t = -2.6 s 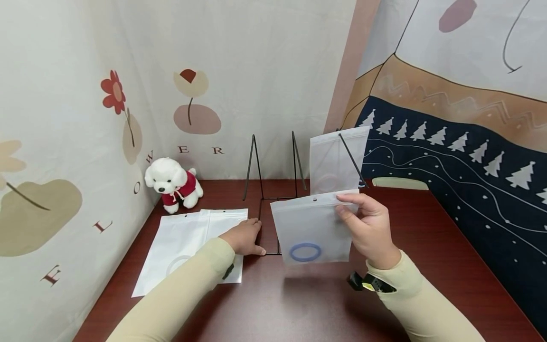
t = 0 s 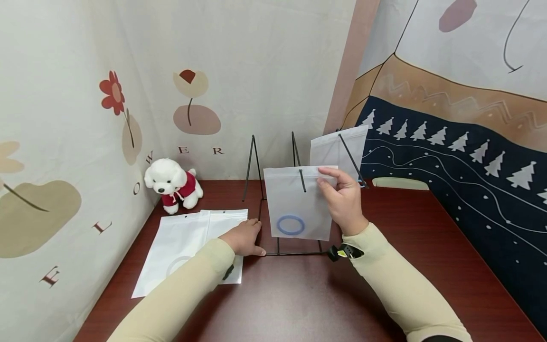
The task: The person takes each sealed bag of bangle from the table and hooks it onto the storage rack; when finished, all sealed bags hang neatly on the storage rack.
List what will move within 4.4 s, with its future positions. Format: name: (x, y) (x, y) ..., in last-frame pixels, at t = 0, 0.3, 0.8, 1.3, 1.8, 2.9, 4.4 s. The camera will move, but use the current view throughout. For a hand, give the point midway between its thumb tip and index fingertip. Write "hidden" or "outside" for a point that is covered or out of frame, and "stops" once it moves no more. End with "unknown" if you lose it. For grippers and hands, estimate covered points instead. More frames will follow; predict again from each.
sealed bag with blue bangle: (299, 202) (298, 199) (298, 194) (297, 187) (297, 181) (295, 170) (301, 167)
right hand: (311, 173) (310, 170) (308, 164) (306, 158) (305, 151) (302, 140) (329, 186)

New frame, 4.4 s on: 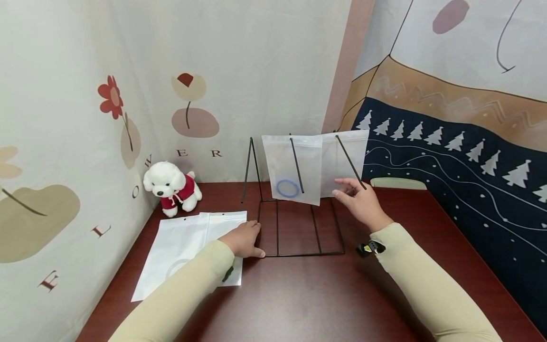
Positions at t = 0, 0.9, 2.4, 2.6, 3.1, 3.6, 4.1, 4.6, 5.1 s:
right hand: (327, 187) (331, 235) stops

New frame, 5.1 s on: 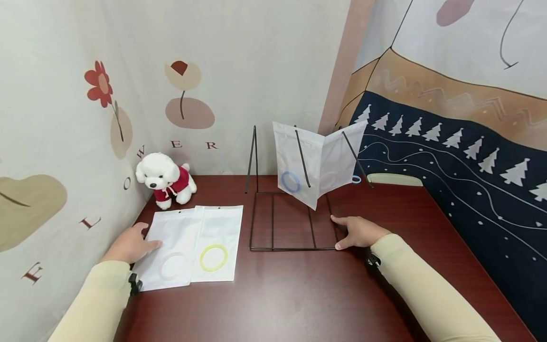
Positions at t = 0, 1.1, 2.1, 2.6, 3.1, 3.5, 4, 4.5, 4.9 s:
sealed bag with pale white bangle: (168, 249) (166, 247) (165, 247) (168, 244) (169, 238) (173, 235) (180, 228) (197, 230) (207, 231)
left hand: (143, 235) (144, 229) (144, 220) (148, 213) (154, 205) (160, 200) (167, 199) (181, 205) (192, 208)

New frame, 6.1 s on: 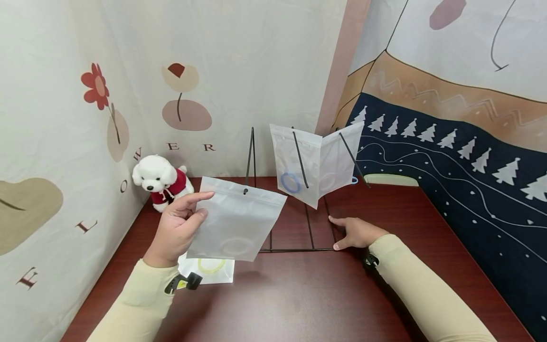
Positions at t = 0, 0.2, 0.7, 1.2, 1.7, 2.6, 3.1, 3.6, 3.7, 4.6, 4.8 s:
sealed bag with pale white bangle: (234, 219) (236, 218) (239, 215) (240, 218) (245, 219) (248, 217) (247, 211) (248, 204) (248, 203) (249, 192) (250, 189)
left hand: (202, 203) (204, 201) (207, 198) (210, 194) (214, 193) (213, 191) (213, 186) (215, 180) (215, 178) (219, 165) (220, 162)

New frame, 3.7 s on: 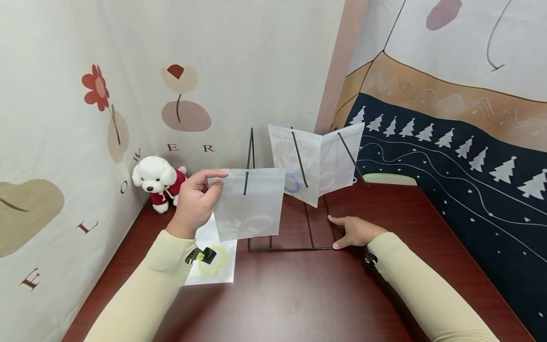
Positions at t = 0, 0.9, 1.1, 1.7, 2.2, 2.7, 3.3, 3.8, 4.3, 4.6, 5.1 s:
sealed bag with pale white bangle: (248, 202) (249, 191) (249, 189) (250, 183) (250, 177) (250, 173) (249, 168) stops
left hand: (215, 178) (219, 165) (219, 162) (220, 155) (221, 149) (221, 146) (223, 139) (225, 136) (224, 135) (224, 135) (216, 137)

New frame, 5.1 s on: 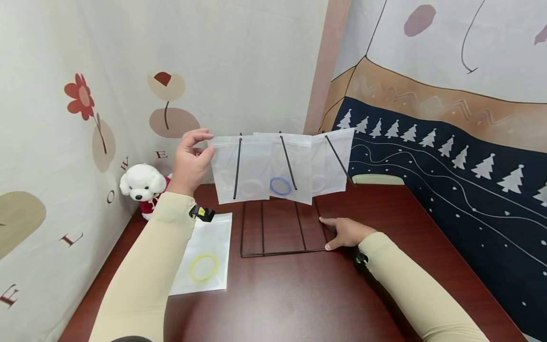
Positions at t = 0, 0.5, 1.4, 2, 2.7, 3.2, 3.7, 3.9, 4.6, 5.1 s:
left hand: (204, 142) (175, 149) (163, 187) (174, 210) (175, 224) (177, 230) (178, 229) (179, 227) (175, 219) (171, 214)

